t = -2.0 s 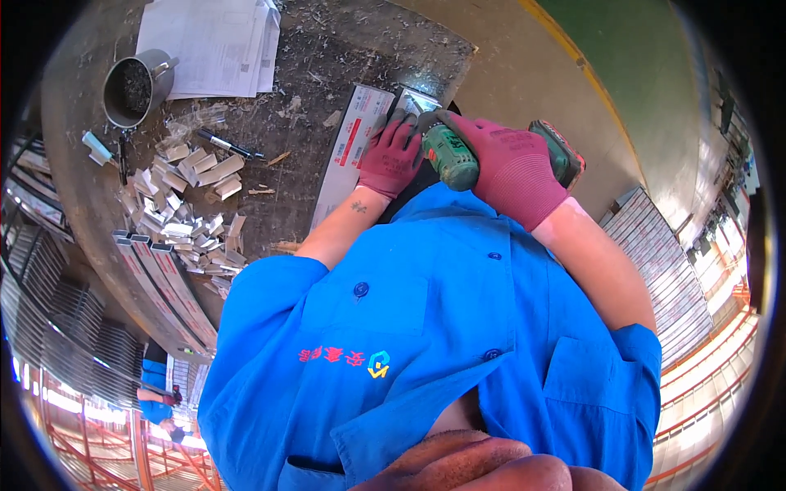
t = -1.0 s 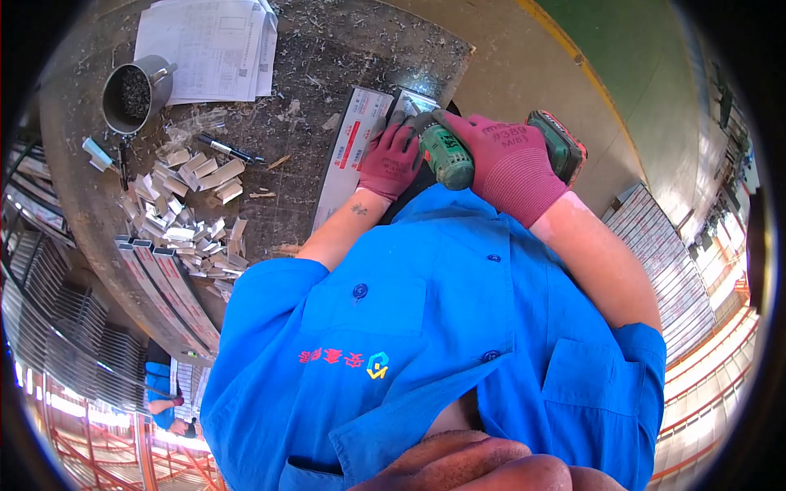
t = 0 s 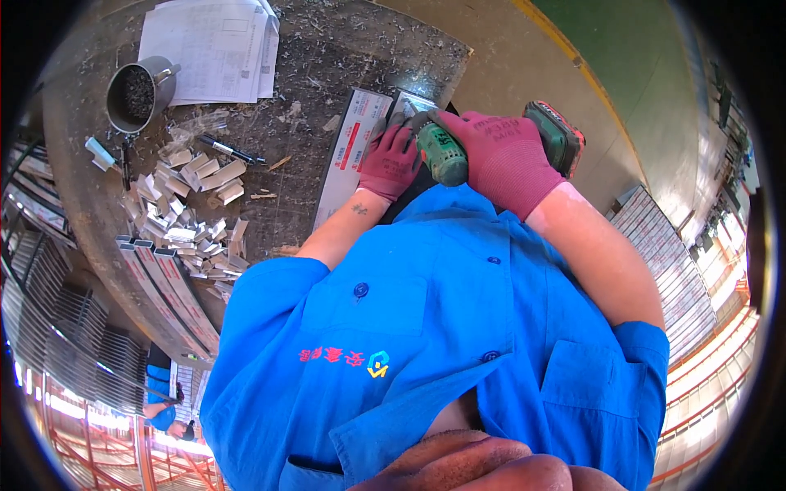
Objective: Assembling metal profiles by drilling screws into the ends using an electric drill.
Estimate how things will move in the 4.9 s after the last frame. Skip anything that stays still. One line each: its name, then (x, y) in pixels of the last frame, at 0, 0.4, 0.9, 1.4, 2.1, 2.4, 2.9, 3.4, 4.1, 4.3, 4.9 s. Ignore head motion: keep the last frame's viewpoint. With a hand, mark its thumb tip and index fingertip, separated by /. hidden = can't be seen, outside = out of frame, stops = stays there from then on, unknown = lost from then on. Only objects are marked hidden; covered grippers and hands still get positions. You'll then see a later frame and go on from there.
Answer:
green cordless drill: (467, 149) (465, 147) (465, 145) (463, 145) (463, 139) (461, 137) (460, 137) (507, 185) (551, 128) (545, 107) (550, 148)
left hand: (418, 156)/(413, 141) (419, 155)/(413, 140) (418, 155)/(412, 140) (416, 155)/(411, 142) (418, 153)/(415, 139) (419, 153)/(417, 138) (421, 155)/(421, 136) (419, 151)/(421, 135) (386, 162)/(375, 148) (318, 165)/(300, 168) (239, 167)/(232, 183)
right hand: (465, 152)/(445, 120) (459, 150)/(444, 122) (460, 147)/(441, 121) (462, 147)/(436, 117) (461, 141)/(438, 115) (458, 140)/(439, 116) (458, 136)/(439, 121) (514, 190)/(489, 159) (551, 136)/(536, 102) (550, 126)/(538, 88) (549, 161)/(546, 133)

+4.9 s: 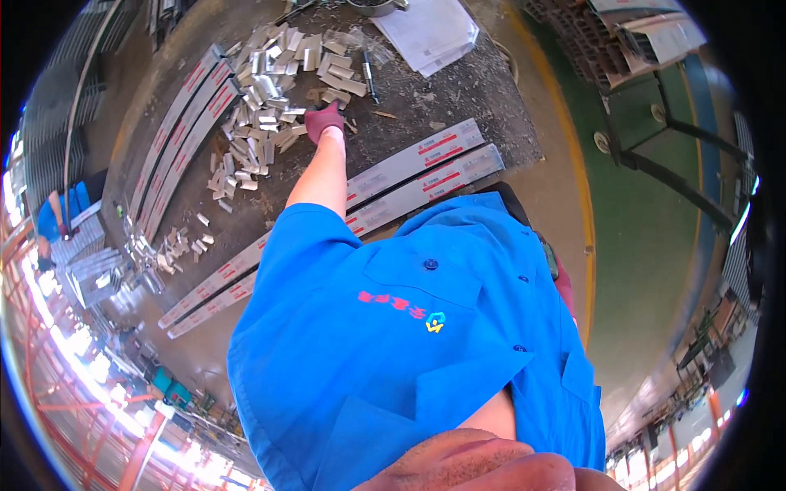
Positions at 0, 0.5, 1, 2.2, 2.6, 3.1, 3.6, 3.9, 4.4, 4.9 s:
green cordless drill: (549, 255) (550, 249) (556, 245) (546, 259) (550, 257) (546, 248) (546, 248) (546, 251) (552, 249) (558, 224)
small aluminium angle bracket: (332, 108) (462, 123) (468, 127) stops
handful of small screws: hidden hidden hidden hidden hidden outside (369, 79) (383, 73) (390, 76) (390, 76)
left hand: (334, 103)/(315, 109) (445, 121)/(445, 111) (455, 129)/(464, 122) (368, 2)/outside (366, 5)/outside outside (369, 71)/(361, 69) (384, 78)/(375, 69) (370, 74)/(367, 68) (370, 80)/(369, 79)
right hand: (544, 263)/(551, 245) (544, 259)/(551, 238) (549, 256)/(555, 234) (543, 266)/(550, 247) (545, 264)/(553, 244) (543, 261)/(551, 241) (542, 255)/(550, 236) (542, 261)/(551, 242) (545, 258)/(556, 235) (552, 235)/(561, 203)

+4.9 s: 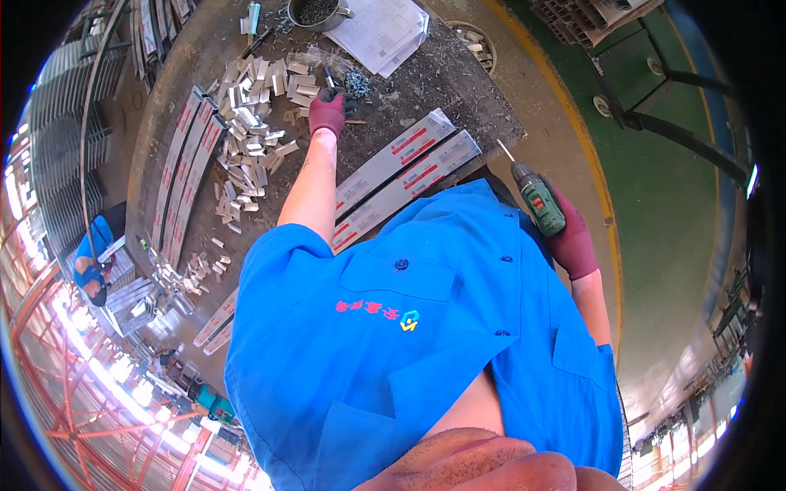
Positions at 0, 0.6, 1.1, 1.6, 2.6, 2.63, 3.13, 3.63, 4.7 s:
green cordless drill: (542, 204) (516, 196) (505, 198) (507, 197) (498, 181) (498, 181) (487, 178) (486, 176) (479, 177)
small screw: hidden (374, 117) (423, 137) (422, 141) hidden hidden hidden hidden hidden
left hand: (342, 91)/(342, 90) (364, 109)/(367, 104) (418, 141)/(424, 134) (421, 147)/(429, 139) (431, 122)/(441, 112) stops
right hand: (536, 216)/(543, 181) (514, 207)/(510, 166) (500, 208)/(494, 167) (502, 205)/(494, 166) (499, 192)/(499, 157) (498, 192)/(498, 157) (488, 190)/(488, 155) (486, 185)/(486, 154) (475, 185)/(472, 150)

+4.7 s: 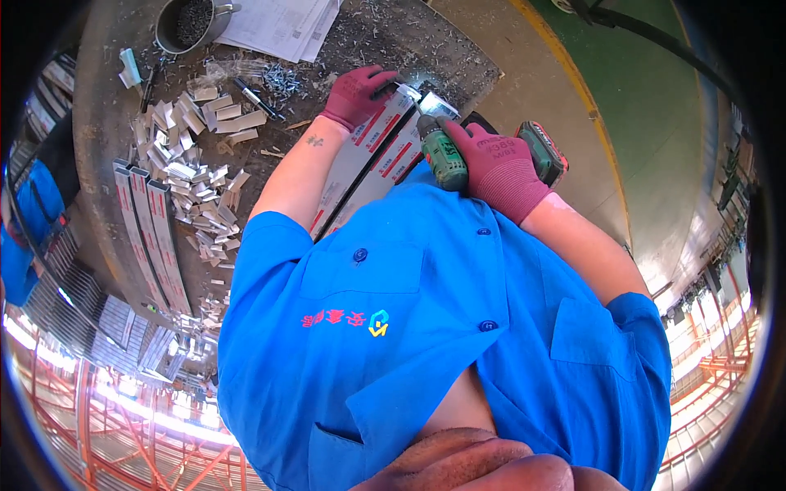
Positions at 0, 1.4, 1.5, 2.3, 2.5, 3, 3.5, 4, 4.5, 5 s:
green cordless drill: (465, 156) (459, 153) (459, 152) (464, 146) (464, 145) (464, 144) (462, 142) (479, 146) (496, 165) (501, 168)
right hand: (462, 166)/(448, 123) (456, 158)/(442, 127) (457, 158)/(443, 126) (461, 153)/(443, 123) (461, 150)/(442, 122) (463, 148)/(441, 122) (462, 144)/(442, 121) (479, 156)/(454, 131) (494, 185)/(486, 132) (498, 190)/(493, 135)

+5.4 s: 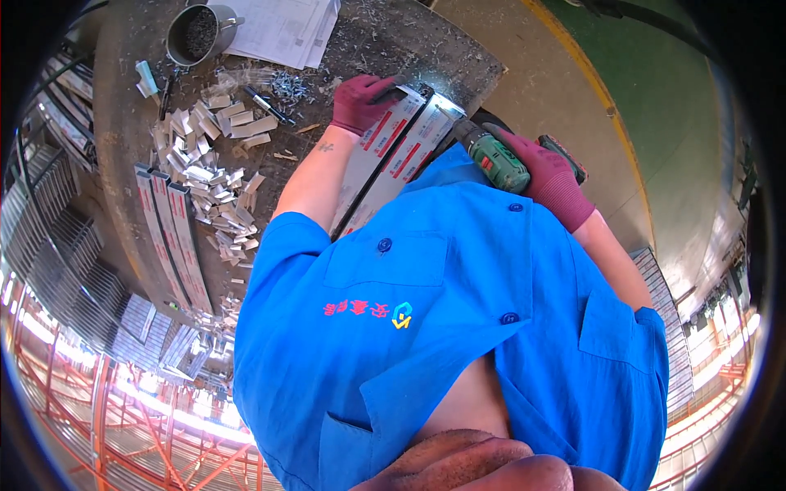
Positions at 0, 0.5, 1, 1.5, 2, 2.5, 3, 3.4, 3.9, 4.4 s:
green cordless drill: (501, 162) (501, 165) (496, 166) (486, 167) (484, 166) (483, 164) (482, 160) (480, 160) (468, 145) (461, 142)
left hand: (395, 98)/(394, 81) (396, 99)/(396, 81) (366, 89)/(358, 77) (388, 117)/(395, 92) (385, 114)/(386, 97) (384, 117)/(383, 100) (382, 112)/(384, 97) (384, 112)/(392, 95) (394, 100)/(402, 80) (397, 96)/(400, 78)
right hand: (501, 178)/(492, 129) (499, 183)/(491, 132) (497, 185)/(486, 135) (485, 190)/(469, 139) (483, 188)/(469, 138) (483, 186)/(466, 137) (481, 182)/(464, 129) (480, 182)/(463, 130) (469, 156)/(454, 115) (458, 149)/(446, 109)

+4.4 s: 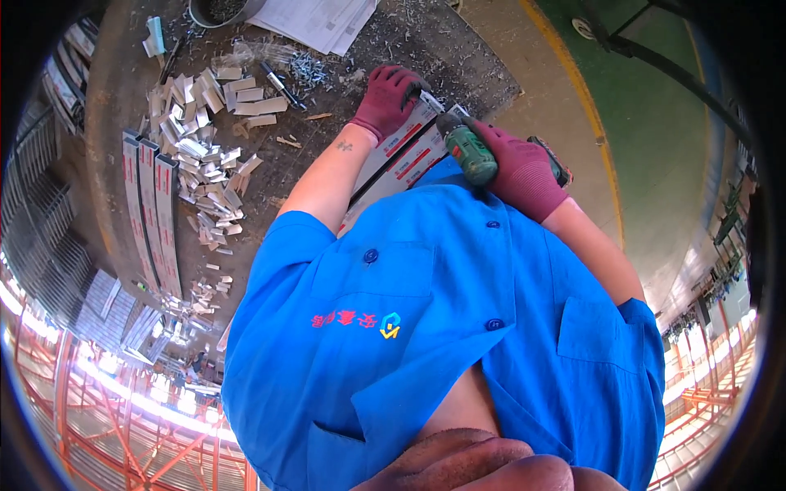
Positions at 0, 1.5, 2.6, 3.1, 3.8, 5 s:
green cordless drill: (478, 156) (470, 142) (469, 136) (480, 90) (376, 64) (376, 64)
left hand: (413, 98)/(420, 82) (417, 103)/(426, 91) (419, 102)/(426, 88) (393, 111)/(389, 85) (330, 235)/(355, 241) (316, 225)/(336, 218)
right hand: (476, 162)/(470, 122) (460, 152)/(454, 118) (466, 141)/(458, 119) (503, 112)/(471, 59) (418, 76)/(400, 42) (467, 90)/(472, 85)

